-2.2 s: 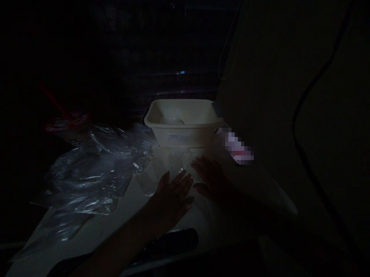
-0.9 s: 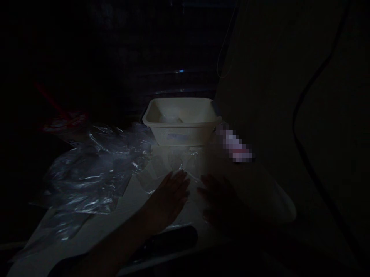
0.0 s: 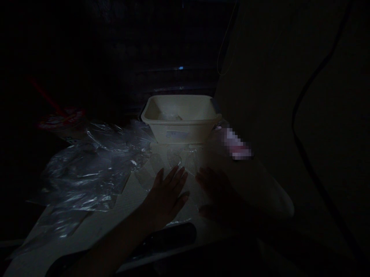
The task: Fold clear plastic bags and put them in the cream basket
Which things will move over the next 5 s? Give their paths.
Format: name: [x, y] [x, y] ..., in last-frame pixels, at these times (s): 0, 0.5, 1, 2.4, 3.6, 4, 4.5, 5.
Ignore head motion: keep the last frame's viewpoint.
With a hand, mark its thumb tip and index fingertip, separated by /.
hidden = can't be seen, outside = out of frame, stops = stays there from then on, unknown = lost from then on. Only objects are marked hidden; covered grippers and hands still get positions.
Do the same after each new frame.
clear plastic glove-shaped bag: [182, 182] [182, 181] [182, 181] [172, 187] stops
right hand: [201, 210]/[197, 179] [200, 216]/[196, 188] [201, 212]/[196, 183] [140, 174]/[144, 175] [170, 177]/[168, 182] [178, 172]/[172, 180] [161, 208]/[158, 182] [178, 194]/[175, 171]

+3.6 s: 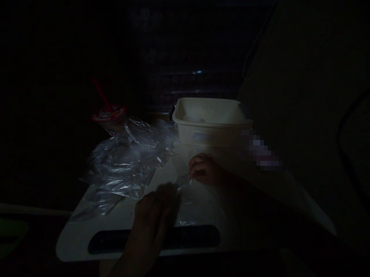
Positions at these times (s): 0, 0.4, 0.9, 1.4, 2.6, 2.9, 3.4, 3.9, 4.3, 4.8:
clear plastic glove-shaped bag: [195, 189] [197, 189] [196, 188] [197, 188] [199, 197] [199, 197] [200, 204] [201, 212] [201, 208] [201, 208]
left hand: [168, 211]/[174, 191] [182, 202]/[185, 182] [186, 208]/[186, 183] [186, 209]/[186, 184] outside/[195, 261] [182, 244]/[191, 214] [178, 228]/[191, 212] [176, 219]/[186, 215] [176, 226]/[185, 226] [179, 229]/[187, 228]
right hand: [193, 176]/[191, 180] [201, 173]/[194, 179] [186, 204]/[182, 179] [201, 193]/[198, 171] unknown

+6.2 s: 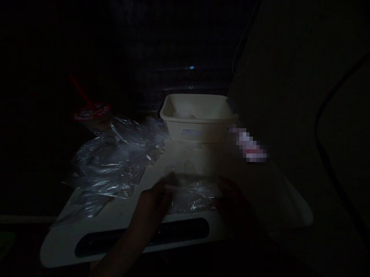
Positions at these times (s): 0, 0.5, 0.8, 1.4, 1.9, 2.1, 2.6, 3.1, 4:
left hand: [171, 191]/[175, 184] [170, 181]/[169, 175] [177, 196]/[180, 176] [185, 206]/[185, 182] [186, 206]/[182, 182] [187, 206]/[182, 182] [187, 206]/[184, 180] [190, 205]/[185, 180] [193, 199]/[189, 177]
right hand: [217, 199]/[217, 178] [216, 198]/[218, 177] [216, 199]/[218, 177] [216, 198]/[218, 177] [218, 198]/[220, 177] [221, 197]/[223, 179] [229, 191]/[223, 179] [193, 201]/[196, 176] [193, 193]/[191, 174]

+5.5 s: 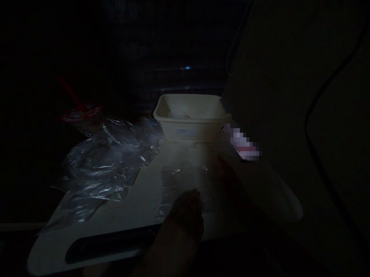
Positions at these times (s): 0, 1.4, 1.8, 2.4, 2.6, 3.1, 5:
clear plastic glove-shaped bag: [187, 189] [202, 188] [185, 175] [181, 185] [181, 186] [182, 188] [188, 191]
left hand: [200, 219]/[207, 204] [189, 209]/[198, 208] unknown
right hand: [221, 175]/[219, 157] [224, 164]/[214, 158] [212, 162]/[190, 169] [201, 172]/[194, 175] [201, 173]/[195, 176] [202, 174]/[197, 175] [213, 160]/[206, 154]

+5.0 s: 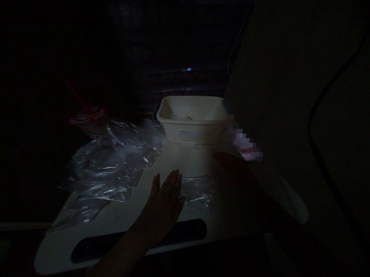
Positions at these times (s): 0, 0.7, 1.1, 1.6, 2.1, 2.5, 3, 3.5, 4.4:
clear plastic glove-shaped bag: [191, 192] [187, 191] [188, 191] [189, 191] [191, 191] [190, 191] [184, 175] [186, 165] [186, 174]
left hand: [184, 200]/[184, 178] [183, 201]/[184, 179] [186, 200]/[182, 178] [187, 199]/[183, 178] [187, 199]/[183, 175] [187, 200]/[177, 173] [181, 178]/[183, 173] [182, 167]/[181, 168] [180, 167]/[182, 168]
right hand: [216, 161]/[208, 155] [180, 211]/[182, 181] [188, 204]/[192, 178] [206, 194]/[210, 175] [211, 173]/[205, 165] [198, 188]/[196, 184] [191, 173]/[195, 173] [194, 163]/[201, 171] [195, 164]/[192, 169]

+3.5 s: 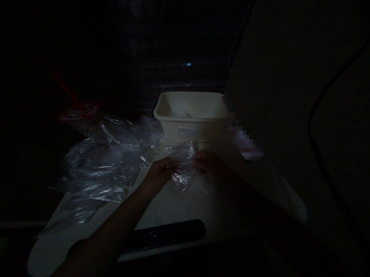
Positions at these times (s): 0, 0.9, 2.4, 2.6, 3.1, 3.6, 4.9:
clear plastic glove-shaped bag: [184, 165] [185, 174] [184, 173] [184, 174] [187, 172] [187, 174] [175, 166]
left hand: [181, 166]/[180, 167] [178, 167]/[180, 168] [181, 184]/[184, 165] [181, 185]/[185, 165] [184, 179]/[182, 159] [185, 179]/[176, 155] [172, 162]/[171, 165]
right hand: [193, 162]/[200, 171] [194, 164]/[191, 168] [179, 186]/[182, 164] [179, 186]/[182, 164] [192, 168]/[188, 158] [192, 171]/[190, 169] [178, 170]/[175, 162]

